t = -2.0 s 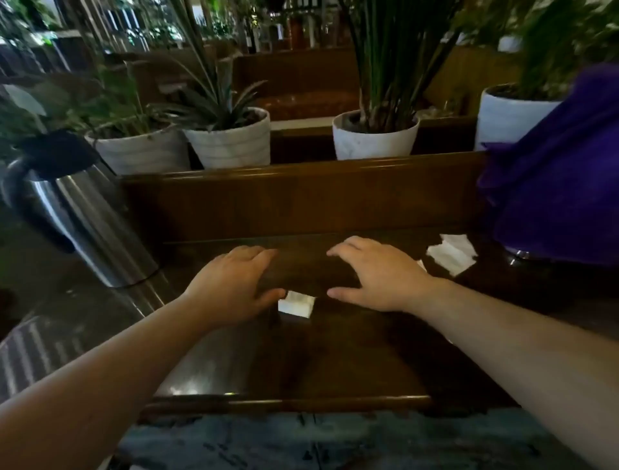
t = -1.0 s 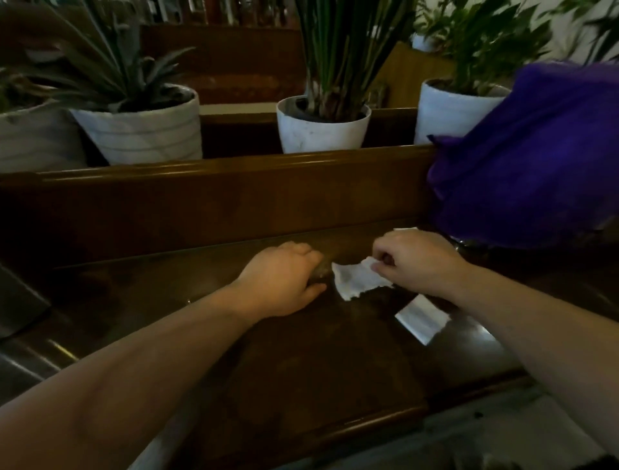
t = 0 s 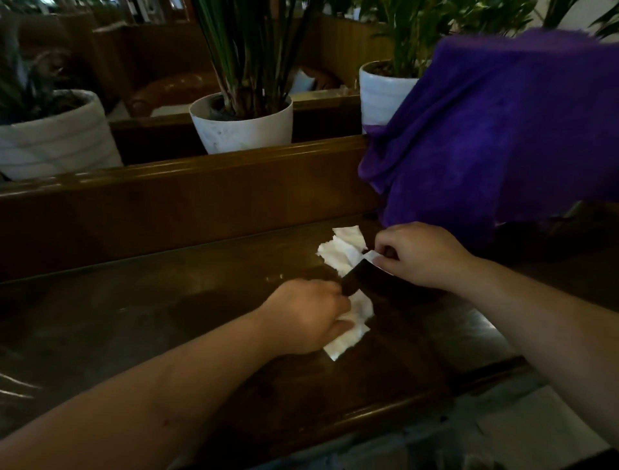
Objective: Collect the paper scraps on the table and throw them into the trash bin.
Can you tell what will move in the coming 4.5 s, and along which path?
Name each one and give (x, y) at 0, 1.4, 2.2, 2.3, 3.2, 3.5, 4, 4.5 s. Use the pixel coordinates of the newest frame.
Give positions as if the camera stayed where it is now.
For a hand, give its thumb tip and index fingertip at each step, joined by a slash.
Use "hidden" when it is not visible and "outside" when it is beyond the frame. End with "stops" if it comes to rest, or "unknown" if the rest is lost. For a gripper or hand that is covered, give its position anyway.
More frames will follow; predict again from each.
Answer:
small folded white paper scrap: (372, 257) (389, 246) (416, 281) (435, 304) outside outside outside outside
crumpled white paper scrap: (342, 250) (351, 239) (381, 279) (402, 297) outside outside outside outside
left hand: (356, 323)/(347, 310) (351, 237)/(345, 229) (381, 285)/(377, 275) (401, 305)/(394, 294) outside outside outside outside
right hand: (369, 257)/(381, 260) (396, 256)/(399, 255) (421, 293)/(425, 289) (441, 314)/(443, 308) outside outside outside outside

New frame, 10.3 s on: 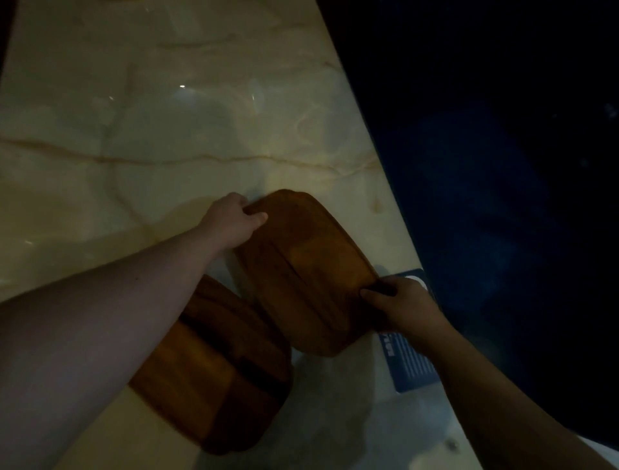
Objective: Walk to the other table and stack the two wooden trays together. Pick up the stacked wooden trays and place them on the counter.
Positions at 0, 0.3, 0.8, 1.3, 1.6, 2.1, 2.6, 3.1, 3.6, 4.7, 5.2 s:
light brown wooden tray: (306, 271) (302, 276) (208, 349) (203, 349) (204, 352) (205, 354) (205, 356) (212, 383) (104, 436) hidden hidden
left hand: (267, 211)/(246, 200) (235, 216)/(231, 208) (122, 295)/(124, 293) (108, 317)/(113, 324) (110, 314)/(114, 304) (108, 324)/(113, 309) (137, 306)/(121, 299) (119, 388)/(107, 394) outside unknown
right hand: (362, 290)/(365, 286) (369, 292)/(370, 287) (285, 365)/(292, 361) (278, 377)/(279, 339) (275, 380)/(277, 334) (276, 378)/(282, 327) (270, 397)/(280, 399) (279, 344)/(297, 340) (223, 331)/(225, 344) unknown

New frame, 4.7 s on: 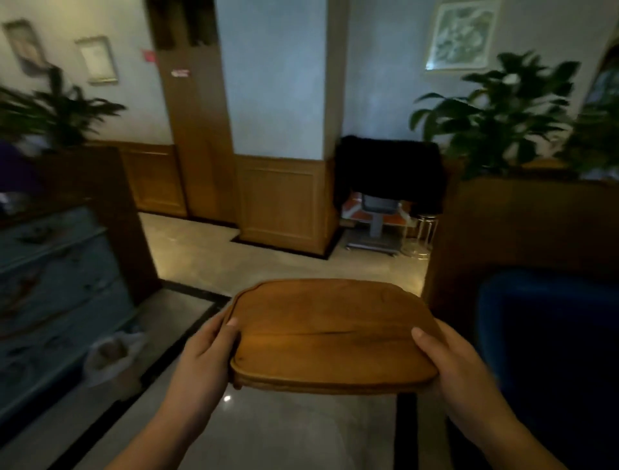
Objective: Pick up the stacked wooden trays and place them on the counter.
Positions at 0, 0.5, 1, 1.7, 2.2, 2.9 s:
light brown wooden tray: (331, 331) (128, 255) (19, 227) outside outside outside
dark striped wooden tray: (331, 390) (142, 295) (41, 262) outside outside outside
left hand: (239, 314)/(250, 313) (21, 258)/(35, 257) outside outside outside outside
right hand: (418, 328)/(406, 309) (190, 235)/(192, 238) (78, 207)/(78, 206) outside outside outside

